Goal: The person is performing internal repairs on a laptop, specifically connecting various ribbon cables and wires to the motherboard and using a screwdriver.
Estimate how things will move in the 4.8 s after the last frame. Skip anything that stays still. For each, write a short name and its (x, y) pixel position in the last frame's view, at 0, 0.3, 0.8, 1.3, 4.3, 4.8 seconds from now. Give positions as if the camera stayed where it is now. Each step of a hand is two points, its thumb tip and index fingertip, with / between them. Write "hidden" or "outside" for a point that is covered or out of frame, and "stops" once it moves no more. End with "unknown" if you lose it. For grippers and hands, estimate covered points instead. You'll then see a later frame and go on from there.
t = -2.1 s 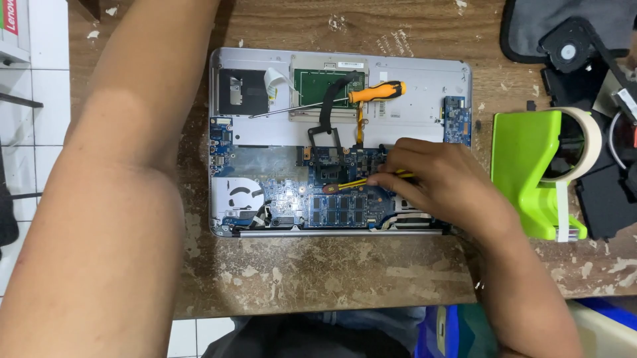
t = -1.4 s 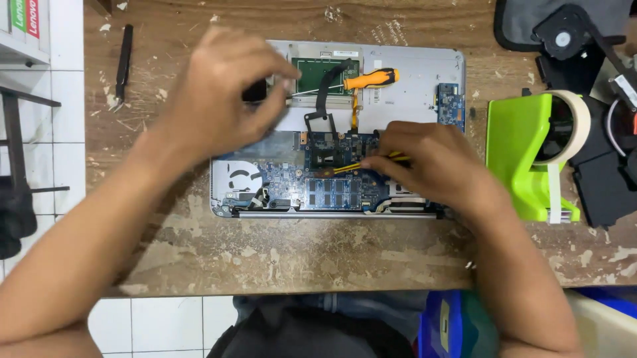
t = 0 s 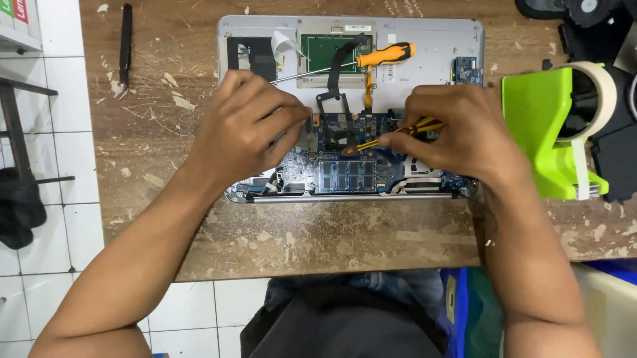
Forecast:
yellow and maroon toothbrush: (389, 138) (385, 139) (388, 142) (401, 131) (376, 143) (374, 145)
left hand: (306, 116)/(310, 114) (321, 134)/(322, 132) (322, 139)/(324, 133) (327, 141)/(327, 135) (347, 150)/(345, 141) (347, 147)/(345, 141)
right hand: (380, 141)/(407, 136) (369, 142)/(403, 137) (371, 144)/(404, 141) (393, 133)/(424, 129) unknown

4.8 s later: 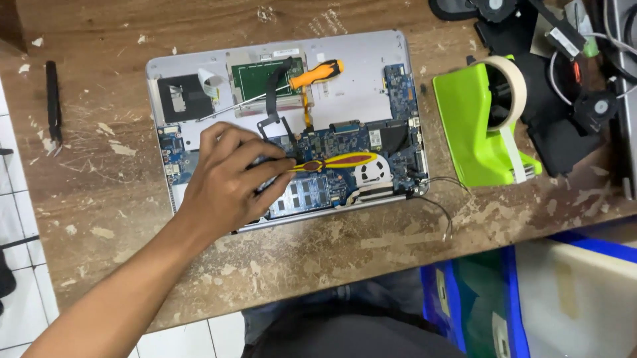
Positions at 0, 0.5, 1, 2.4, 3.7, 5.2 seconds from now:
yellow and maroon toothbrush: (323, 164) (323, 165) (322, 170) (331, 157) (327, 161) (338, 156)
left hand: (298, 170)/(294, 165) (299, 169)/(294, 163) (300, 179)/(295, 167) (271, 161)/(295, 150) (256, 175)/(288, 141) (246, 41)/(255, 29)

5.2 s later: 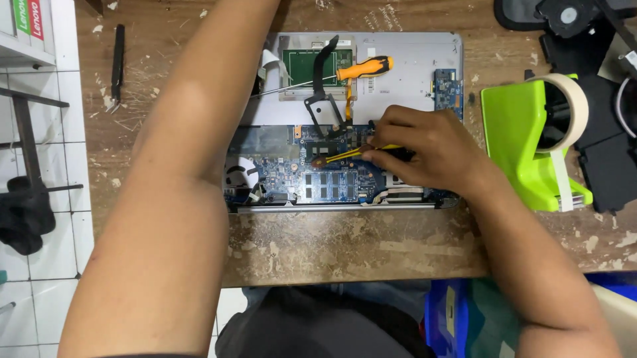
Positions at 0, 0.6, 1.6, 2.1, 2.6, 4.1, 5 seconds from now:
left hand: (294, 23)/(305, 13) (282, 14)/(295, 18) (316, 161)/(309, 154) (317, 160)/(310, 155) (318, 160)/(311, 152) (289, 144)/(304, 139) (288, 143)/(305, 141)
right hand: (365, 150)/(376, 153) (363, 148)/(373, 153) (403, 205)/(418, 191) unknown

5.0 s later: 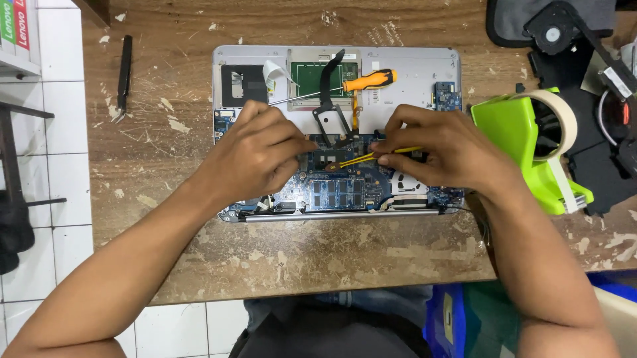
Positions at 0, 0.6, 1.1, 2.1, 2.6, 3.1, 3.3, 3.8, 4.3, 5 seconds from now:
yellow and maroon toothbrush: (377, 154) (376, 144) (363, 156) (369, 170) (375, 171) (375, 168) (370, 171) (383, 153) (372, 157) (378, 156)
left hand: (298, 149)/(316, 148) (299, 149)/(315, 147) (326, 177)/(319, 158) (327, 172)/(323, 163) (327, 167)/(321, 163) (327, 162)/(319, 157) (326, 166)/(318, 155) (321, 165)/(317, 151) (310, 139)/(306, 138) (313, 138)/(308, 137)
right hand: (380, 161)/(371, 151) (372, 154)/(374, 144) (360, 163)/(360, 149) unknown

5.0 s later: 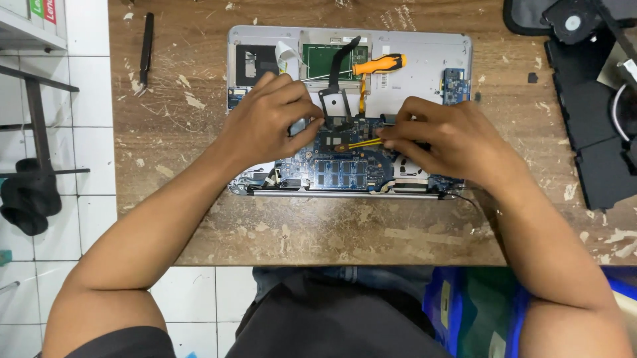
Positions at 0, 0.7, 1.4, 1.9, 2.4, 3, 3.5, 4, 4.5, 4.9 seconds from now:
yellow and maroon toothbrush: (383, 140) (384, 139) (369, 135) (371, 143) (352, 148) (367, 148) (386, 146) (399, 148) (390, 144) (381, 139)
left hand: (321, 119)/(317, 118) (320, 128)/(314, 127) (321, 151)/(311, 144) (310, 134)/(315, 131) (300, 128)/(317, 129) (303, 132)/(314, 135) (325, 161)/(319, 152) (336, 200)/(359, 136) (346, 189)/(350, 118) (346, 192)/(351, 120)
right hand: (386, 142)/(386, 145) (385, 138)/(388, 140) (371, 138)/(377, 139) (368, 141)/(376, 144) (349, 150)/(357, 144) (365, 155)/(371, 151) (385, 152)/(390, 145) (399, 153)/(400, 145) (387, 153)/(395, 148) (377, 144)/(386, 140)

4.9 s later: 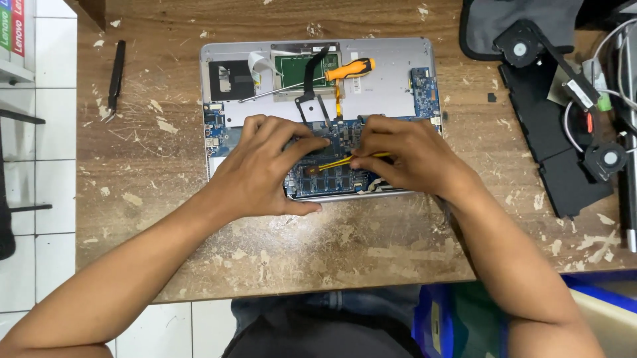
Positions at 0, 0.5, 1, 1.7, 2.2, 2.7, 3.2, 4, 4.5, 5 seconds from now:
yellow and maroon toothbrush: (355, 159) (357, 164) (353, 155) (376, 160) (362, 159) (362, 161) (354, 169) (354, 174) (350, 179) (370, 172)
left hand: (323, 213)/(324, 141) (322, 212)/(323, 138) (321, 211)/(323, 138) (322, 211)/(323, 139) (322, 212)/(323, 140) (321, 211)/(323, 138) (320, 208)/(322, 139) (316, 208)/(320, 140) (317, 209)/(318, 145) (318, 207)/(314, 152)
right hand: (351, 164)/(360, 159) (354, 169)/(363, 167) (350, 160)/(356, 155) (374, 166)/(378, 161) (359, 164)/(361, 159) (355, 168)/(361, 162) (352, 172)/(361, 173) (354, 178)/(360, 176) (351, 181)/(354, 178) (367, 178)/(374, 177)

